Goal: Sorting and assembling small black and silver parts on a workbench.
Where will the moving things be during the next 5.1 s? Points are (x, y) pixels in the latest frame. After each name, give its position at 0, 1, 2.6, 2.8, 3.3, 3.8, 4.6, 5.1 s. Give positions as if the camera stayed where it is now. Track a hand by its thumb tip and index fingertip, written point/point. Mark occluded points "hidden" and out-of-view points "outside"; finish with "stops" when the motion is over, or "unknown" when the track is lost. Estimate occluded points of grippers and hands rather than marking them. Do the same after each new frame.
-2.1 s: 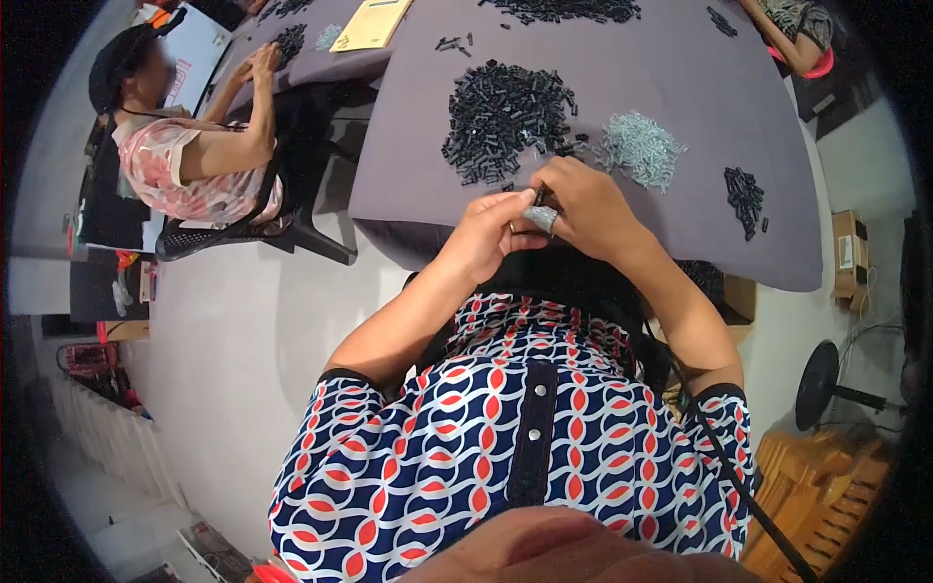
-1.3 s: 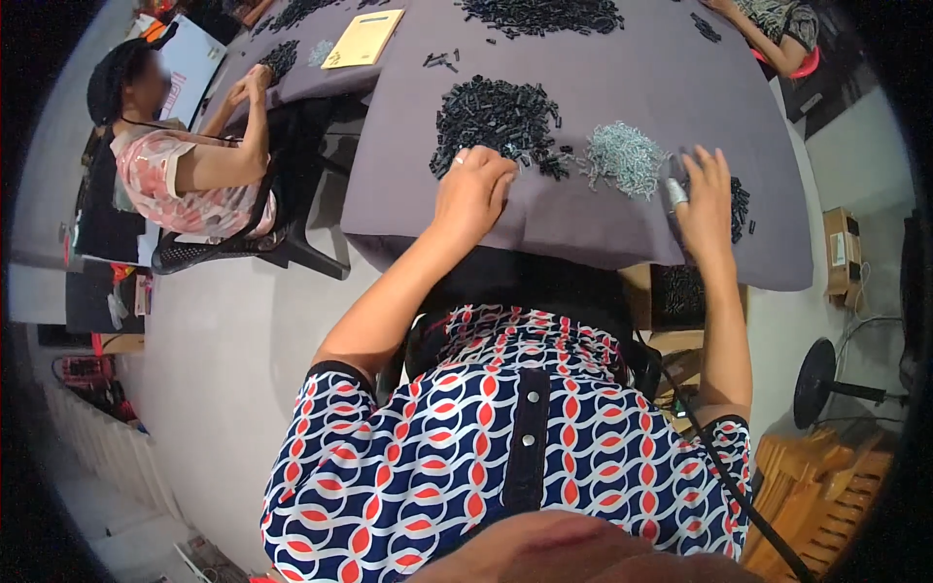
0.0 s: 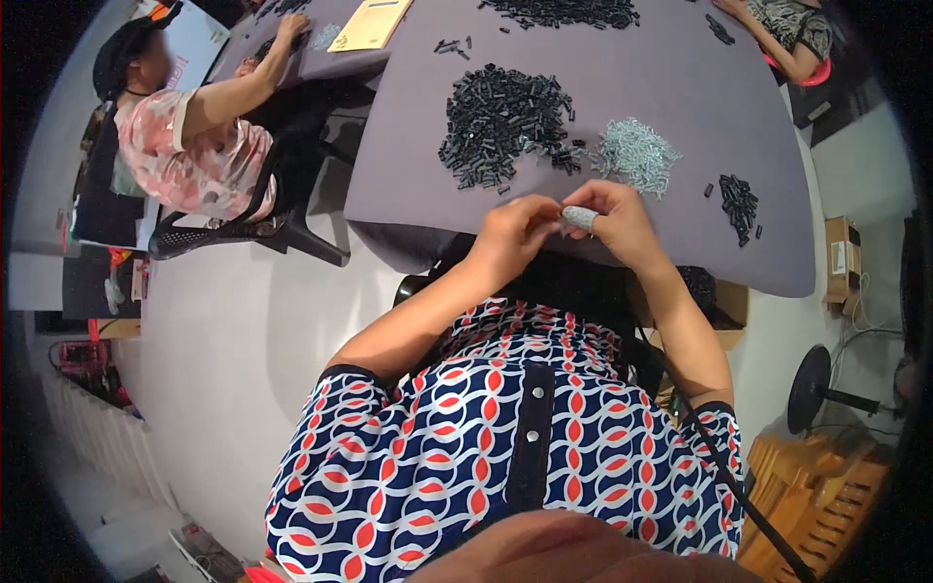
small black plastic part: hidden hidden (533, 175) (537, 182) (529, 186) (508, 182) (530, 191) (547, 247)
left hand: (546, 223)/(549, 208) (570, 138)/(574, 132) (522, 167)/(525, 171) (524, 174)/(530, 175) (516, 184)/(521, 184) (493, 182)/(501, 181) (521, 186)/(530, 191) (536, 245)/(549, 251)
right hand: (571, 213)/(566, 207) (603, 209)/(599, 189) (599, 202)/(598, 188) (578, 201)/(576, 188) (578, 198)/(573, 184) (556, 165)/(541, 153) (549, 198)/(547, 187) (555, 254)/(553, 246)

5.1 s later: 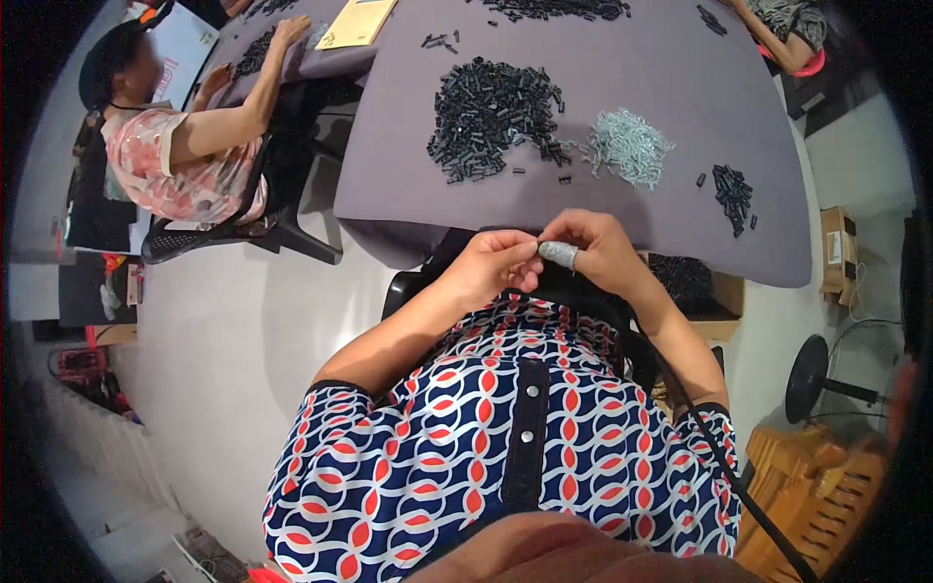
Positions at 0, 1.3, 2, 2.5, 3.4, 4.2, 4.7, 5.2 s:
small black plastic part: (538, 242) (523, 200) (530, 199) (532, 205) (536, 193) hidden hidden hidden
left hand: (527, 240)/(540, 245) (513, 199)/(520, 201) (520, 202)/(525, 202) (521, 207)/(528, 207) (524, 196)/(532, 199) (542, 218)/(553, 223) (462, 167)/(452, 151) (466, 166)/(461, 152)
right hand: (545, 249)/(544, 240) (547, 207)/(528, 191) (544, 200)/(537, 191) (541, 212)/(539, 202) (558, 212)/(547, 163) (547, 237)/(556, 223) (695, 185)/(714, 163) (571, 187)/(571, 173)

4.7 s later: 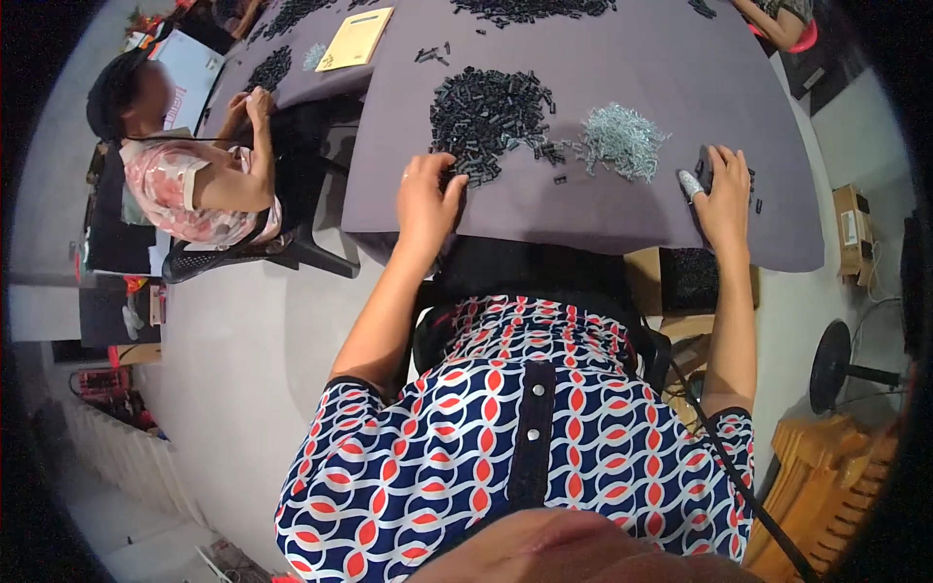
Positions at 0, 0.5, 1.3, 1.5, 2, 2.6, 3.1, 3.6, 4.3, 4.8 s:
left hand: (461, 176)/(450, 162) (464, 175)/(458, 162) (526, 129)/(524, 122) (536, 98)/(539, 86) (534, 82)/(533, 72) (543, 97)/(544, 90) (525, 198)/(529, 184) (522, 185)/(523, 170) (527, 167)/(530, 157) (531, 148)/(533, 143)
right hand: (693, 173)/(711, 148) (568, 186)/(566, 173) (575, 198)/(567, 176) (573, 197)/(566, 178) (572, 195)/(567, 179) (570, 194)/(565, 179) (578, 191)/(567, 171) (577, 186)/(570, 168) stops

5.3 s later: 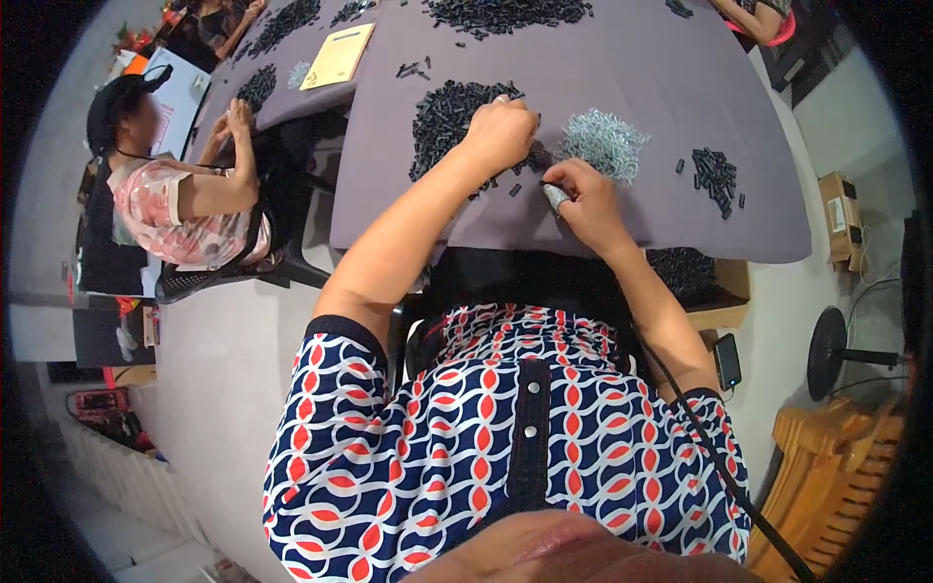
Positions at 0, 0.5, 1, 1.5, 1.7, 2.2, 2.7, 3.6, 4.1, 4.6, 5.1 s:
small black plastic part: hidden hidden (524, 125) (511, 200) (521, 237) (440, 219) (458, 223) (493, 234) (502, 241) (498, 229) (498, 230)
left hand: (527, 135)/(525, 130) (533, 112)/(531, 108) (517, 123)/(518, 115) (496, 201)/(504, 201) (507, 231)/(515, 229) (428, 224)/(439, 226) (447, 228)/(452, 221) (482, 227)/(497, 244) (490, 245)/(499, 243) (488, 230)/(495, 232) (487, 231)/(495, 233)
right hand: (551, 191)/(552, 178) (553, 195)/(551, 180) (552, 194)/(548, 177) (537, 216)/(525, 193) (533, 238)/(522, 225) (479, 222)/(455, 208) (486, 219)/(475, 206) (506, 242)/(500, 229) (542, 231)/(537, 217) (585, 185)/(577, 171) (590, 190)/(579, 174)

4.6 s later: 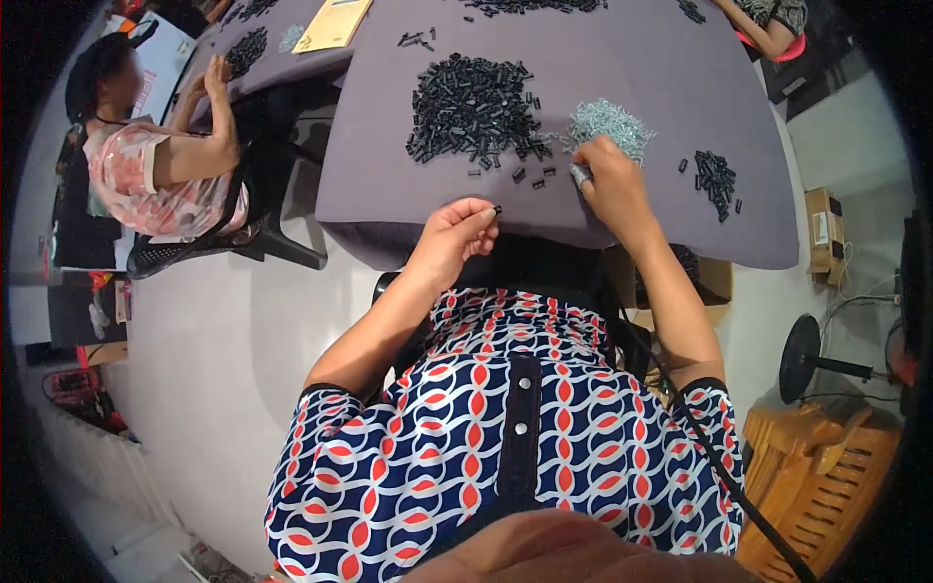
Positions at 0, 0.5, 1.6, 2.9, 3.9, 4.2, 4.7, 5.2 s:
small black plastic part: (497, 210) (497, 211) (509, 222) (455, 204) (507, 223) (510, 195) (505, 178) (502, 190)
left hand: (486, 210)/(493, 213) (486, 212)/(493, 214) (501, 222)/(508, 220) (444, 206)/(454, 207) (495, 207)/(506, 219) (497, 189)/(508, 195) (491, 181)/(499, 184) (497, 192)/(504, 195)
right hand: (588, 173)/(582, 158) (593, 179)/(584, 161) (526, 224)/(523, 216) (493, 187)/(480, 176) (526, 217)/(506, 211) (523, 199)/(511, 184) (524, 159)/(506, 142) (516, 187)/(519, 182)

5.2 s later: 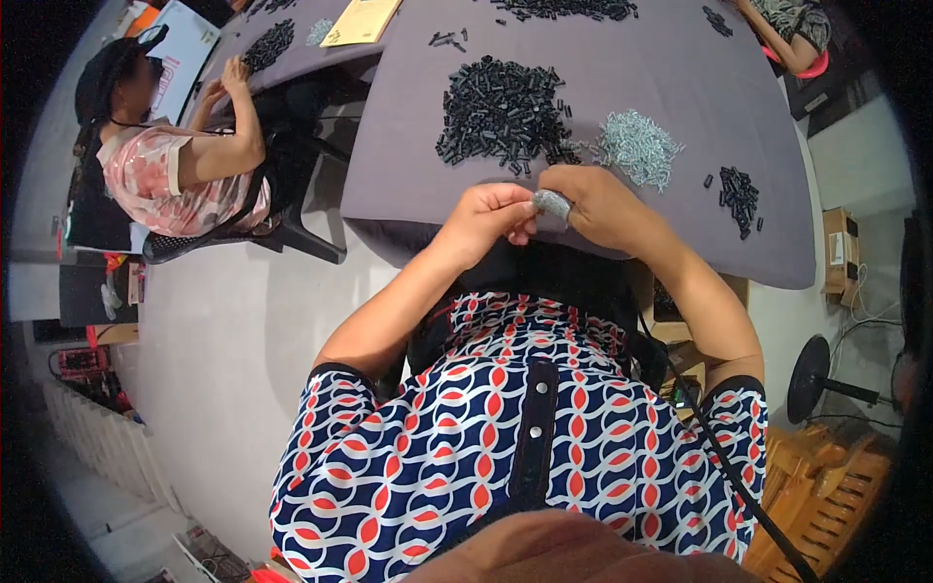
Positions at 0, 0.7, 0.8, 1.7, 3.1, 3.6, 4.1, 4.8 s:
small black plastic part: (534, 201) (554, 205) (553, 209) hidden hidden hidden hidden hidden
small black plastic part: hidden hidden hidden hidden (538, 202) (546, 213) (518, 200) (518, 201)
left hand: (528, 202)/(535, 204) (542, 202)/(550, 204) (543, 207)/(551, 209) (542, 189)/(539, 176) (530, 207)/(535, 198) (538, 215)/(545, 210) (513, 201)/(516, 198) (512, 206)/(517, 201)
right hand: (547, 200)/(550, 195) (558, 211)/(561, 191) (556, 215)/(562, 202) (672, 199)/(684, 184) (565, 213)/(554, 196) (569, 215)/(557, 201) (584, 203)/(572, 187) (602, 178)/(594, 170)

